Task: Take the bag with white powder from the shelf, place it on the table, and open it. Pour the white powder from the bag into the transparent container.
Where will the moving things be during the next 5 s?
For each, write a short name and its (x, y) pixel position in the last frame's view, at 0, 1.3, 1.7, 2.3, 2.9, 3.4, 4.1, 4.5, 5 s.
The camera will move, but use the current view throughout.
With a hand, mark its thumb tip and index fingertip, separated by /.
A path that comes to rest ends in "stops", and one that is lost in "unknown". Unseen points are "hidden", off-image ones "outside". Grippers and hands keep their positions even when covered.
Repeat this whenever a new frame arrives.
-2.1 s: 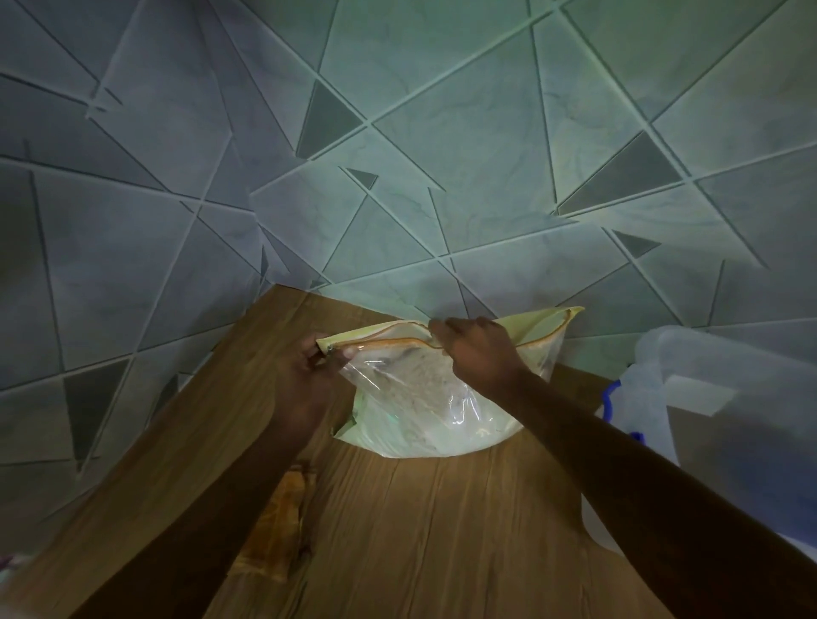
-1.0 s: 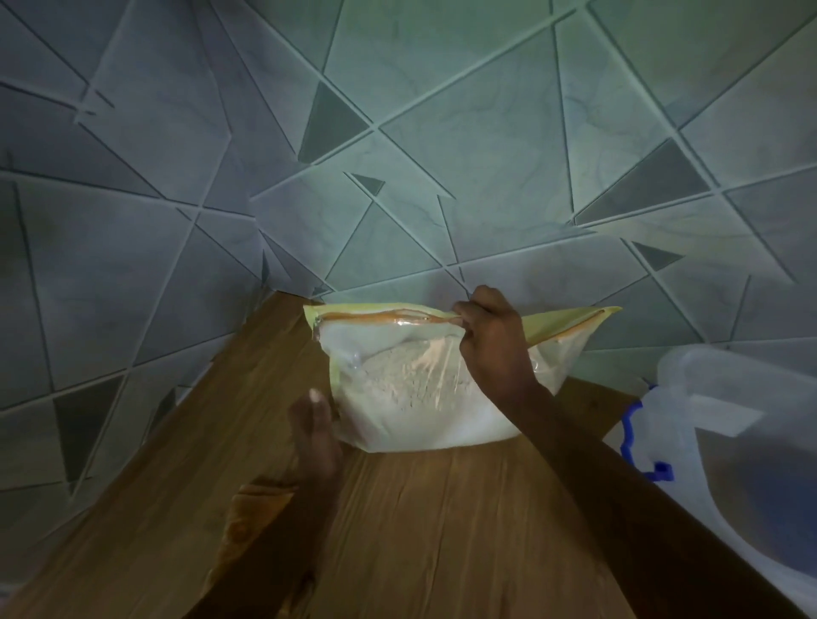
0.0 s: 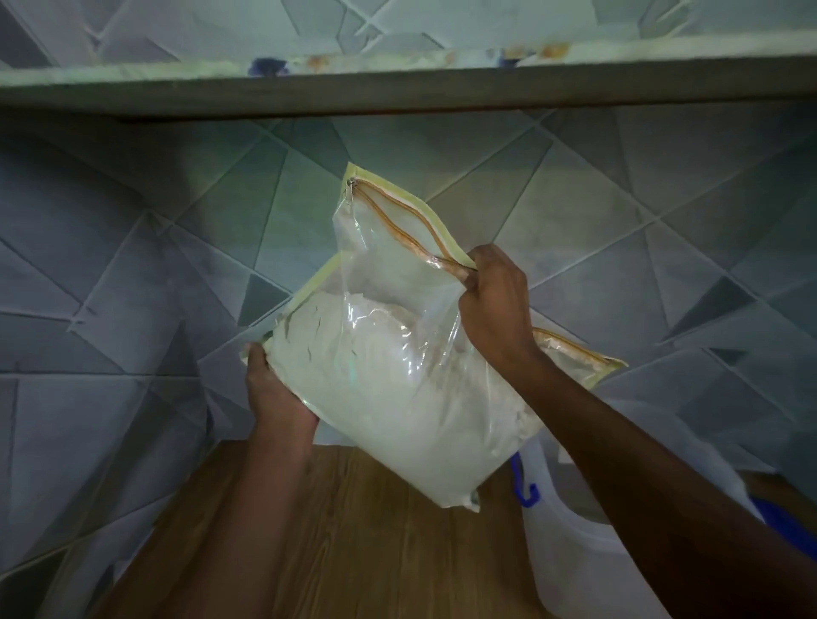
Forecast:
clear zip bag with yellow trim: (406, 357) (490, 372) (498, 370) (515, 374) (522, 376) (542, 374) (555, 375) (561, 375) (576, 377)
left hand: (273, 341)/(299, 328) (356, 286)/(367, 293) (372, 268)/(380, 282) (389, 260)/(385, 277) (412, 254)/(406, 277) (442, 241)/(424, 267) (465, 241)/(468, 265) (481, 238)/(487, 261) (517, 231)/(521, 255)
right hand: (475, 274)/(466, 268) (533, 304)/(546, 314) (556, 306)/(567, 321) (582, 313)/(604, 334) (592, 322)/(594, 333) (609, 333)/(643, 336) (607, 345)/(627, 354) (614, 349)/(620, 357) (626, 364)/(627, 370)

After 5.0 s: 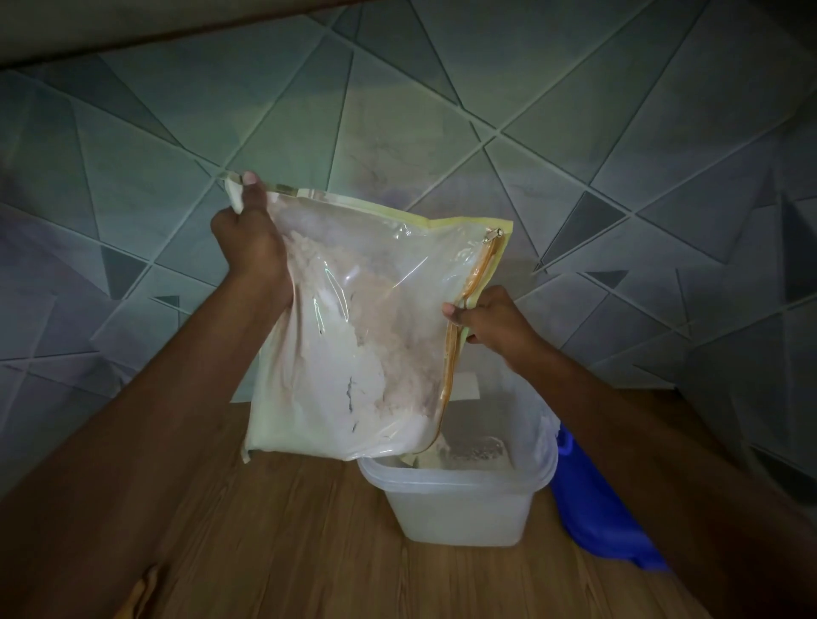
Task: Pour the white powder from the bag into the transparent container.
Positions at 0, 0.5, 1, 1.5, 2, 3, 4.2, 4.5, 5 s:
clear zip bag with yellow trim: (365, 327) (373, 327) (377, 329) (387, 330) (395, 330) (415, 339) (412, 336) (414, 336) (405, 337)
left hand: (252, 173)/(262, 201) (272, 170)/(279, 199) (281, 166)/(289, 196) (316, 158)/(318, 190) (321, 162)/(324, 192) (359, 168)/(361, 194) (355, 168)/(360, 191) (369, 165)/(368, 195) (375, 160)/(384, 165)
right hand: (439, 305)/(448, 310) (447, 313)/(456, 321) (450, 319)/(458, 320) (456, 326)/(461, 316) (483, 291)/(497, 277) (504, 307)/(514, 294) (508, 305)/(522, 298) stops

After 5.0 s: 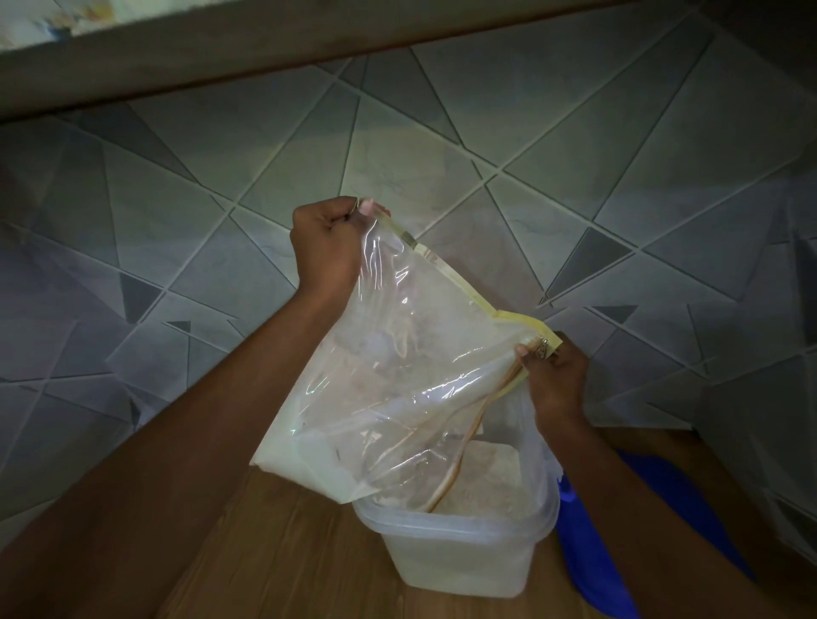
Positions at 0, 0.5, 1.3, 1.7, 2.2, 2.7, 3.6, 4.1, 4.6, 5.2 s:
clear zip bag with yellow trim: (402, 373) (403, 369) (414, 369) (412, 371) (411, 373) (397, 383) (386, 379) (389, 369) (412, 359) (452, 361)
left hand: (373, 201)/(383, 205) (374, 194)/(390, 197) (390, 193)/(379, 231) (388, 196)/(378, 236) (391, 198)/(381, 236) (397, 202)/(409, 210) (236, 441)/(264, 438) (219, 414)/(247, 406) (239, 366)/(256, 366) (264, 330)/(276, 336)
right hand: (512, 347)/(527, 341) (525, 356)/(536, 352) (533, 371)/(547, 359) (516, 356)/(526, 328) (503, 371)/(512, 322) (408, 269)/(439, 276) (412, 259)/(420, 260) (419, 242)/(429, 248) (459, 223)/(470, 230) (532, 234)/(546, 248)

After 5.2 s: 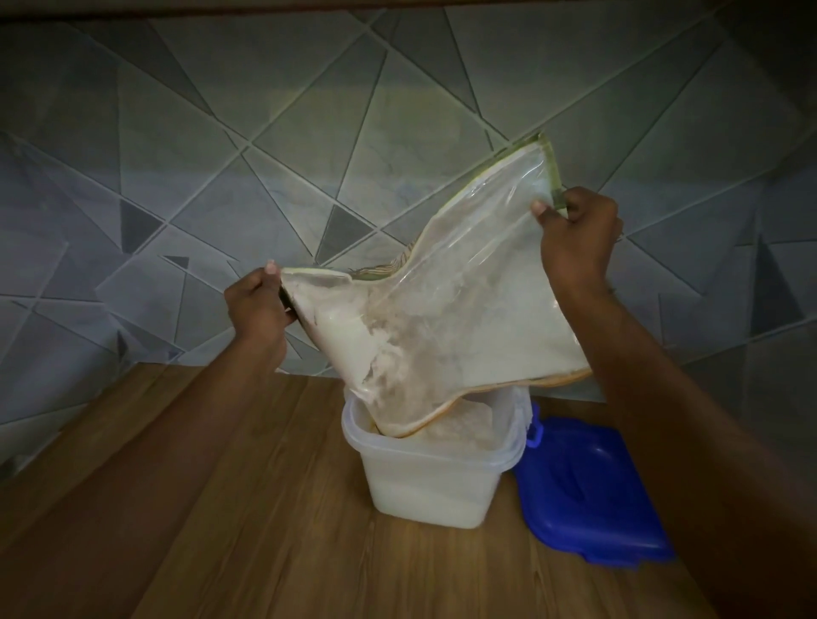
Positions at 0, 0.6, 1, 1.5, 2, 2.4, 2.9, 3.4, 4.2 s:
clear zip bag with yellow trim: (449, 310) (466, 308) (477, 301) (482, 300) (496, 289) (493, 290) (477, 296) (458, 294) (462, 287)
left hand: (276, 265)/(288, 272) (296, 236)/(310, 249) (307, 212)/(318, 227) (305, 188)/(313, 205) (312, 180)/(316, 196) (307, 184)/(313, 199) (293, 201)/(294, 217) (292, 190)/(298, 205) (295, 187)/(299, 201)
right hand: (536, 202)/(546, 215) (587, 207)/(582, 226) (616, 207)/(617, 242) (608, 193)/(620, 230) (621, 181)/(617, 214) (613, 180)/(631, 221) (587, 196)/(587, 180) (576, 192)/(575, 179) (592, 182)/(592, 176)

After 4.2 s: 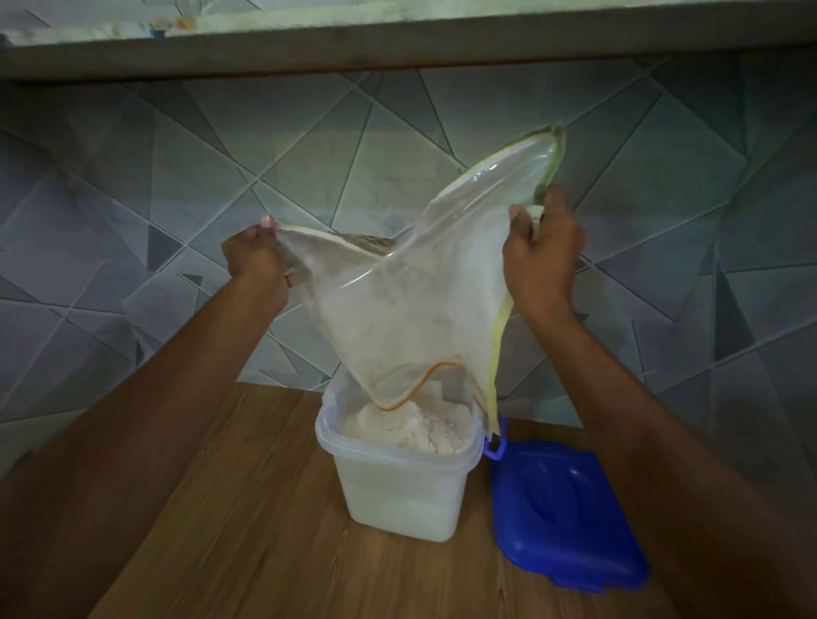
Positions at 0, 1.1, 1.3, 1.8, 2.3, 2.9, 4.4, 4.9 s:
clear zip bag with yellow trim: (415, 300) (414, 308) (412, 306) (416, 297) (415, 287) (398, 277) (385, 237) (360, 228)
left hand: (278, 214)/(282, 225) (273, 223)/(279, 238) (276, 221)/(282, 234) (264, 222)/(276, 231) (251, 216)/(264, 225) (195, 236)/(214, 261) (336, 188)/(327, 203) (286, 182)/(280, 189)
right hand: (518, 212)/(519, 207) (500, 217)/(502, 214) (499, 216)/(502, 213) (507, 218)/(510, 217) (522, 213)/(525, 211) (478, 188)/(480, 191) (407, 118)/(410, 114) (439, 165)/(443, 177)

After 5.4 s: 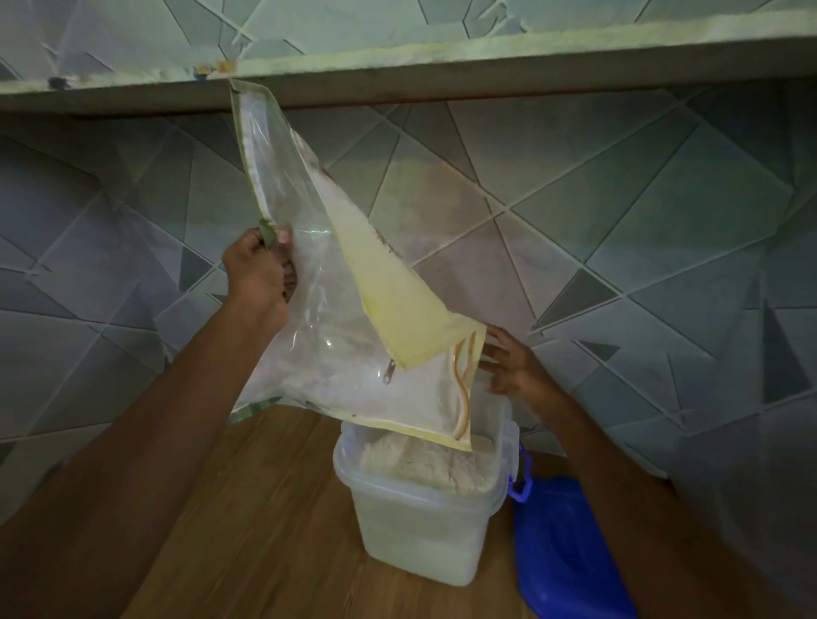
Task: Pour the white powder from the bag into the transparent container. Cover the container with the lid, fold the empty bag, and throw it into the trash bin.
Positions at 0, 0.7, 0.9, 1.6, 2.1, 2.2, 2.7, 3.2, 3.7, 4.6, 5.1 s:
clear zip bag with yellow trim: (345, 306) (307, 363) (259, 386) (245, 477) (235, 510) (238, 513) stops
blue plastic lid: (571, 551) (571, 551) (571, 551) (571, 551) (571, 551) (571, 551) (571, 551) (571, 551) (571, 551) (571, 551) (597, 558)
left hand: (296, 238)/(291, 237) (226, 309)/(222, 316) (184, 336)/(189, 350) (196, 435)/(201, 445) (197, 451)/(191, 459) (205, 473)/(207, 454) (216, 481)/(222, 467) (299, 516)/(305, 500) (460, 567)/(468, 553) (541, 571)/(522, 549) (562, 583)/(546, 569)
right hand: (479, 371)/(474, 332) (381, 353)/(385, 365) (330, 375)/(333, 382) (303, 470)/(328, 471) (279, 515)/(306, 504) (284, 513)/(305, 507) (267, 510)/(276, 500) (353, 540)/(355, 527) (529, 576)/(532, 565) (640, 591)/(660, 579) (646, 572)/(681, 587)

